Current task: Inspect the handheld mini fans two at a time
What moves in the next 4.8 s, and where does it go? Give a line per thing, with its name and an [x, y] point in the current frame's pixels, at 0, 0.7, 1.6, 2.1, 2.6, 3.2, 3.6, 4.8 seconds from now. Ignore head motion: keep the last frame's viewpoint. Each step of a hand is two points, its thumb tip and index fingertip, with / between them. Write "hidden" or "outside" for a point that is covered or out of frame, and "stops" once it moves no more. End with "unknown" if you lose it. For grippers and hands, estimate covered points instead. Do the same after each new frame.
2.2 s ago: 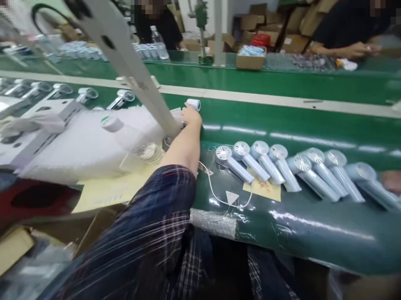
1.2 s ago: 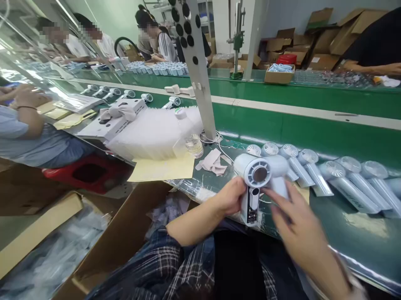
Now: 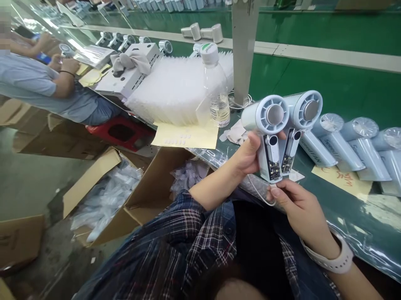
light blue mini fan: [268, 133] [256, 134] [245, 140] [252, 148] [267, 154] [326, 173] [316, 170] [313, 164]
light blue mini fan: [298, 127] [277, 126] [271, 124] [278, 131] [381, 172] outside [374, 187] [355, 184]
white charging cable: [263, 198] [259, 193] [259, 193] [265, 201] [254, 159] stops
left hand: [254, 119]/[279, 142] [236, 128]/[267, 148] [221, 138]/[255, 151] [228, 151]/[265, 160] [277, 164]/[279, 152] [344, 219]/[321, 178] [333, 212]/[313, 178] [324, 196]/[305, 171]
right hand: [270, 185]/[270, 197] [265, 183]/[267, 200] [273, 179]/[271, 196] [278, 180]/[273, 193] [316, 184]/[323, 176] [362, 216]/[360, 196] [337, 206]/[340, 184] [335, 194]/[330, 183]

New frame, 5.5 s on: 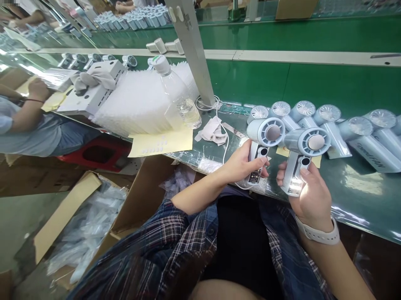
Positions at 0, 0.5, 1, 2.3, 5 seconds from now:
light blue mini fan: [263, 145] [263, 144] hidden [304, 131] [332, 161]
light blue mini fan: [305, 154] [303, 154] [303, 155] [367, 152] hidden
right hand: [298, 166]/[292, 161] [302, 162]/[297, 157] [312, 164]/[294, 159] [395, 149]/[365, 145] unknown

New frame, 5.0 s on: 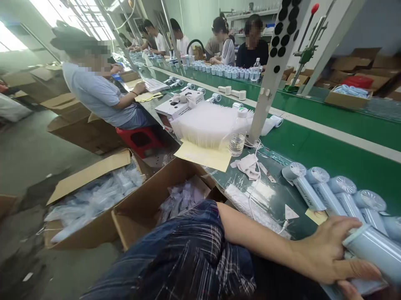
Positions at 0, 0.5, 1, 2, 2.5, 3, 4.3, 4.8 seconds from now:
light blue mini fan: [373, 254] hidden hidden hidden [394, 296] [367, 282] hidden outside
bubble wrap bag: hidden hidden hidden hidden [246, 151] [275, 189] hidden outside
bubble wrap bag: hidden hidden hidden hidden [250, 139] [271, 163] stops
clear plastic water bottle: [238, 135] [238, 135] [238, 135] [238, 135] [238, 135] [238, 135] hidden [250, 127]
left hand: outside/[361, 228] [213, 127]/[214, 121] [224, 137]/[227, 127] [217, 140]/[215, 142] [274, 186]/[273, 184] [280, 205]/[283, 207] [271, 122]/[272, 102] [253, 124]/[253, 106]

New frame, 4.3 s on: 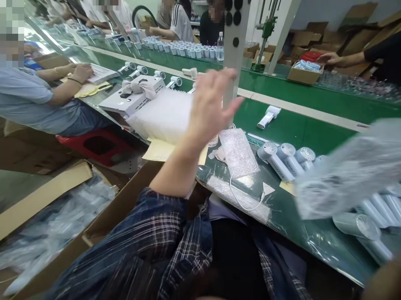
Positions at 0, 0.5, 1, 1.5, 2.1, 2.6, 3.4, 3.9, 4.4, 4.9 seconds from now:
light blue mini fan: hidden [377, 138] [370, 143] stops
light blue mini fan: [365, 233] [365, 233] [366, 234] [278, 185] [264, 184] [277, 191] [317, 180] [339, 137] [338, 146] [338, 146]
light blue mini fan: [269, 117] [269, 117] [269, 117] [269, 117] [269, 117] [269, 117] [269, 117] [298, 121] [261, 116] [267, 95]
light blue mini fan: [244, 105] [244, 105] [244, 105] [244, 105] [244, 105] [244, 105] [244, 105] [244, 105] [259, 104] [289, 90]
bubble wrap bag: hidden [380, 136] [367, 142] stops
bubble wrap bag: [238, 152] [238, 152] [248, 151] [245, 158] [235, 157] [247, 155] [327, 174] [338, 137] [331, 147] [331, 147]
left hand: [237, 107]/[236, 84] [222, 110]/[219, 90] [251, 172]/[249, 173] [270, 186]/[270, 186] [253, 162]/[264, 153] [262, 183]/[278, 183] [306, 109]/[318, 101] [301, 127]/[295, 124] [262, 124]/[254, 119] [272, 107]/[269, 105]

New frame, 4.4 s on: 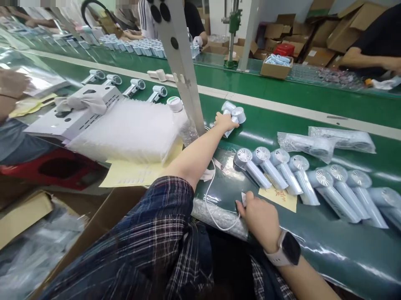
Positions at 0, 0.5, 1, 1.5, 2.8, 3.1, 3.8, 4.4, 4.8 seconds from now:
light blue mini fan: [237, 118] [233, 99] [214, 160] [207, 166] [210, 166] [229, 172] [239, 173] [236, 173] [235, 176]
light blue mini fan: [227, 110] hidden [199, 175] [206, 168] [218, 158] [279, 193] [270, 193] [265, 198] [261, 197]
white charging cable: [216, 223] [219, 222] [202, 229] [199, 231] [242, 227] [243, 220] stops
left hand: [238, 126]/[231, 121] [239, 113]/[238, 109] [189, 155]/[229, 165] [178, 175]/[216, 177] [198, 183]/[227, 170] [218, 188]/[234, 182] [239, 213]/[237, 187] [237, 197]/[235, 183] [236, 200]/[233, 184]
right hand: [241, 200]/[246, 205] [240, 208]/[239, 211] [218, 209]/[223, 218] [217, 207]/[220, 223] [246, 205]/[246, 200] [255, 208]/[261, 188] [257, 208]/[258, 197] [258, 205]/[259, 195] [257, 202]/[257, 196]

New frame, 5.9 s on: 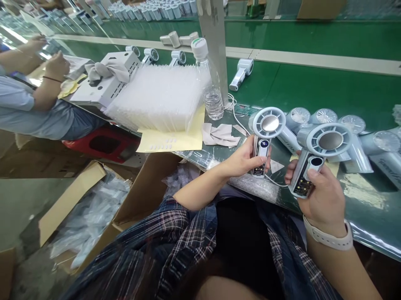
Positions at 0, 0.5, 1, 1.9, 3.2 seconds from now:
light blue mini fan: [266, 137] [271, 138] [277, 139] [291, 141] [303, 184]
light blue mini fan: [320, 153] [322, 157] [318, 157] [354, 157] [387, 214]
right hand: [304, 166]/[298, 156] [313, 168]/[313, 158] [323, 163]/[302, 157] [372, 167]/[333, 160] [330, 207]/[373, 179]

